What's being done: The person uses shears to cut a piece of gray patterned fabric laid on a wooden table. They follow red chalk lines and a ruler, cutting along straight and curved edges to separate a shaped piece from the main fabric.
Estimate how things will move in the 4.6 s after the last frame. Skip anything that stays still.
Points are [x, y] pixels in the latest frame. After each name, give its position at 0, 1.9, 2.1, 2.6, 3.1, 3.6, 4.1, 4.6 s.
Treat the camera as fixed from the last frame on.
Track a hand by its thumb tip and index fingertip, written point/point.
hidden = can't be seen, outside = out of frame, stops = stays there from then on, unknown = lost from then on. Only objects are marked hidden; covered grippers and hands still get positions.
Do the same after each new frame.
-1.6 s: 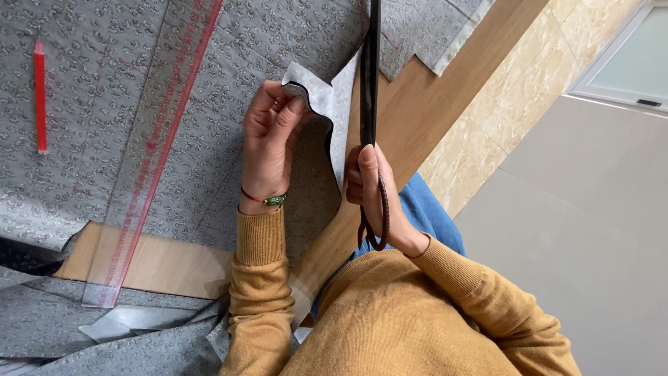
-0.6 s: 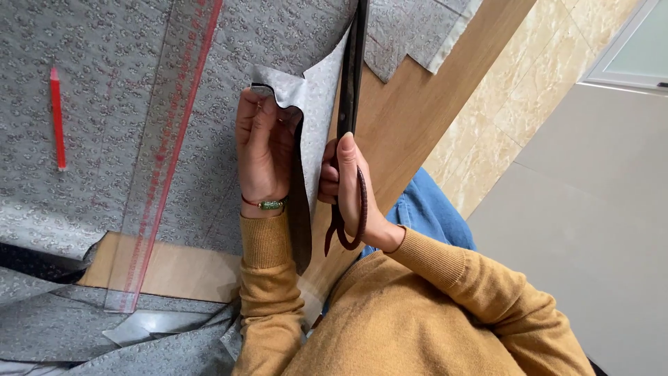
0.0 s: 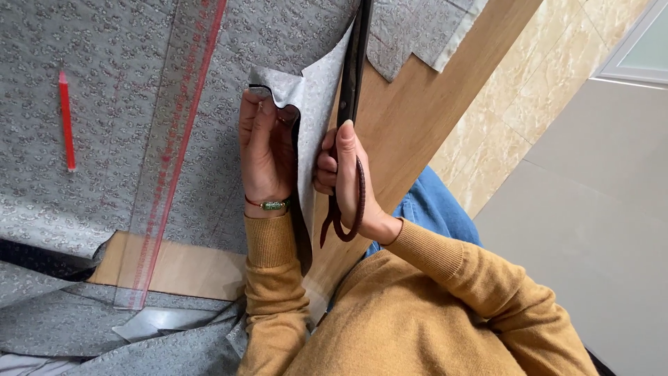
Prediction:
large black tailor's shears: [348, 110] [487, 41] [497, 24] outside outside outside outside outside
clear ruler with red markings: [167, 146] [180, 196] [246, 250] [326, 178] [340, 184] stops
gray patterned fabric piece: [224, 115] [273, 113] stops
left hand: [268, 103]/[263, 102] [232, 56]/[208, 80] [251, 63]/[237, 75] [331, 213]/[316, 204] [337, 113]/[328, 101] [345, 33]/[329, 51] stops
right hand: [350, 124]/[325, 144] [513, 34]/[478, 77] [531, 19]/[494, 65] outside/[504, 23] outside/[502, 11] outside/[487, 13] outside/[501, 8] outside

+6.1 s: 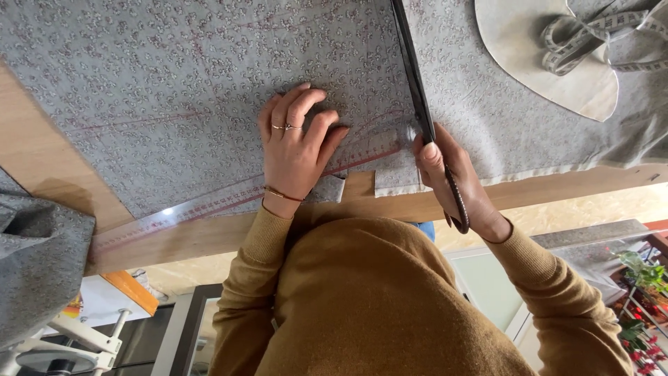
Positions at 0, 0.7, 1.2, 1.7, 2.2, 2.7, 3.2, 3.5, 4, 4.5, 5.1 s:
large black tailor's shears: [424, 115] [497, 72] outside outside outside outside outside outside [421, 25] [396, 62] [349, 97]
left hand: [349, 124]/[332, 118] [426, 96]/[397, 23] [401, 71]/[409, 26] [407, 75]/[409, 27] [410, 75]/[410, 27] [411, 75]/[411, 24] [411, 77]/[410, 21] [430, 89]/[415, 20] [414, 116]/[426, 40] [417, 119]/[427, 45] [411, 122]/[428, 54]
right hand: [429, 138]/[413, 154] [545, 106]/[488, 95] outside outside outside outside outside [476, 23]/[504, 19] [443, 56]/[479, 54] [404, 96]/[448, 97] [349, 130]/[385, 144]

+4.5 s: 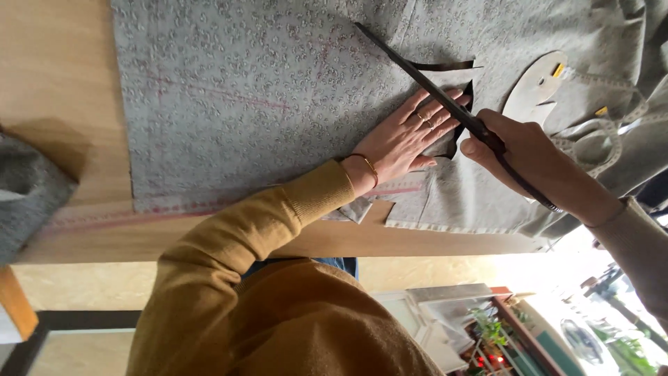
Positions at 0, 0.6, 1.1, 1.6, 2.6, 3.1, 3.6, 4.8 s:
large black tailor's shears: [461, 116] [431, 130] [390, 136] [369, 128] [356, 108] [449, 106] outside outside
left hand: [437, 163]/[469, 112] [429, 164]/[466, 118] [432, 171]/[462, 120] [430, 175]/[459, 124] [431, 172]/[461, 121] [401, 138]/[410, 90] [369, 15]/outside [364, 27]/outside
right hand: [463, 142]/[492, 152] [428, 155]/[448, 174] [385, 160]/[399, 191] [361, 152]/[363, 190] [348, 128]/[347, 171] [474, 121]/[437, 155] [526, 19]/[480, 36] outside/[459, 16]

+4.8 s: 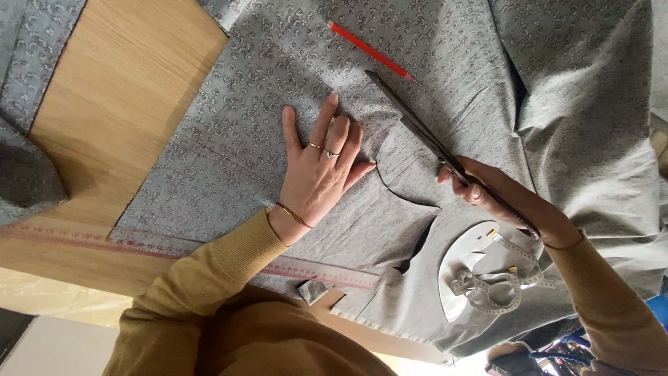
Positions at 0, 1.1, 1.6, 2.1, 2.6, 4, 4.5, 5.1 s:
large black tailor's shears: [447, 159] [431, 138] [415, 123] [401, 110] [392, 102] [340, 276] [448, 318] [328, 321]
clear ruler with red markings: [172, 247] [172, 247] [172, 247] [172, 247] [172, 247] [206, 292] [372, 330] [372, 330]
left hand: [373, 162]/[355, 126] [373, 164]/[360, 125] [372, 164]/[362, 123] [371, 165]/[362, 124] [371, 165]/[362, 124] [210, 262]/[174, 240] unknown
right hand: [479, 191]/[439, 181] [439, 162]/[443, 171] [422, 150]/[431, 158] [407, 140]/[424, 149] [398, 133]/[415, 136] [342, 286]/[359, 290] [434, 312]/[439, 331] [299, 344]/[313, 330]

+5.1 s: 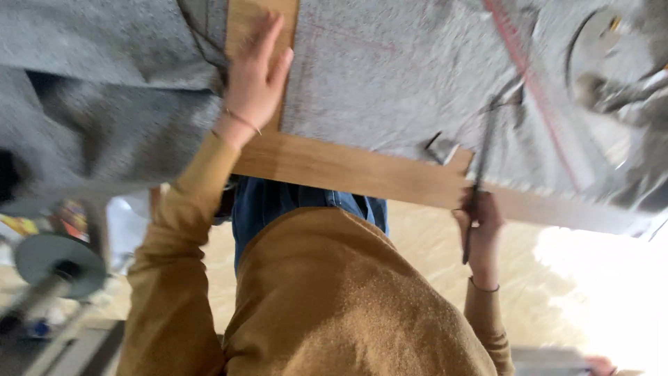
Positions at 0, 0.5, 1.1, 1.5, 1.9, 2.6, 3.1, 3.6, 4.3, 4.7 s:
large black tailor's shears: [480, 178] [305, 233] [281, 190] [281, 177] [278, 177] [277, 182] [284, 153] [289, 136] [295, 103] [298, 95]
gray patterned fabric piece: [397, 57] [397, 57] [397, 57] [335, 117] [336, 118] [340, 114] [351, 111] [362, 102] [378, 86] [382, 79]
thin gray fabric strip: hidden hidden hidden hidden hidden hidden [288, 110] [289, 101] [292, 91] [294, 87]
left hand: [289, 50]/[282, 15] [269, 88]/[276, 69] [285, 115]/[281, 124] [287, 116]/[282, 123] [287, 116]/[282, 124] [284, 115]/[281, 124] [283, 122]/[281, 129] [281, 120]/[281, 128] [278, 123]/[277, 130] [277, 125]/[276, 130]
right hand: [460, 210]/[467, 194] [315, 258]/[296, 233] [277, 214]/[270, 195] [272, 202]/[269, 188] [267, 199]/[267, 186] [266, 199]/[265, 195] [274, 172]/[270, 170] [277, 152]/[274, 157] [289, 116]/[279, 126] [289, 108]/[284, 116]

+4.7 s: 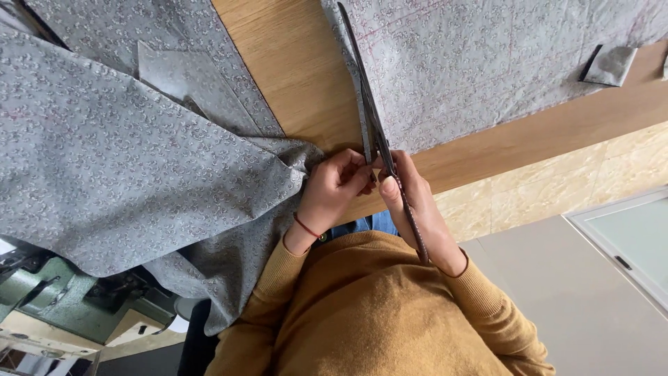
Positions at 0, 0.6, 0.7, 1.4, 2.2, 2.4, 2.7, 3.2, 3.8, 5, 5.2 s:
large black tailor's shears: [381, 141] [374, 121] [372, 113] [363, 86] [354, 50] [356, 48] [354, 39] [354, 27] [353, 25] [603, 78] [597, 121]
gray patterned fabric piece: [480, 52] [481, 25] [480, 24] outside outside outside outside outside outside [478, 30] [469, 61]
thin gray fabric strip: [363, 115] [359, 102] [358, 99] [350, 70] [347, 52] [347, 50] [348, 49] [351, 48] [348, 46] [317, 84] hidden
left hand: [370, 169]/[371, 173] [369, 168]/[371, 174] [371, 167]/[373, 174] [375, 169]/[373, 178] [372, 171]/[372, 176] [371, 171]/[372, 176] [371, 170]/[372, 177] [372, 171]/[371, 177] [371, 171]/[372, 175] [510, 86]/[478, 41] [500, 123]/[476, 66]
right hand: [386, 175]/[375, 165] [380, 157]/[370, 158] [377, 151]/[369, 149] [367, 118]/[358, 122] [358, 81]/[351, 90] [359, 81]/[354, 92] [358, 76]/[354, 88] [357, 59]/[354, 75] [356, 54]/[356, 78] [636, 129]/[623, 37] [656, 164]/[614, 111]

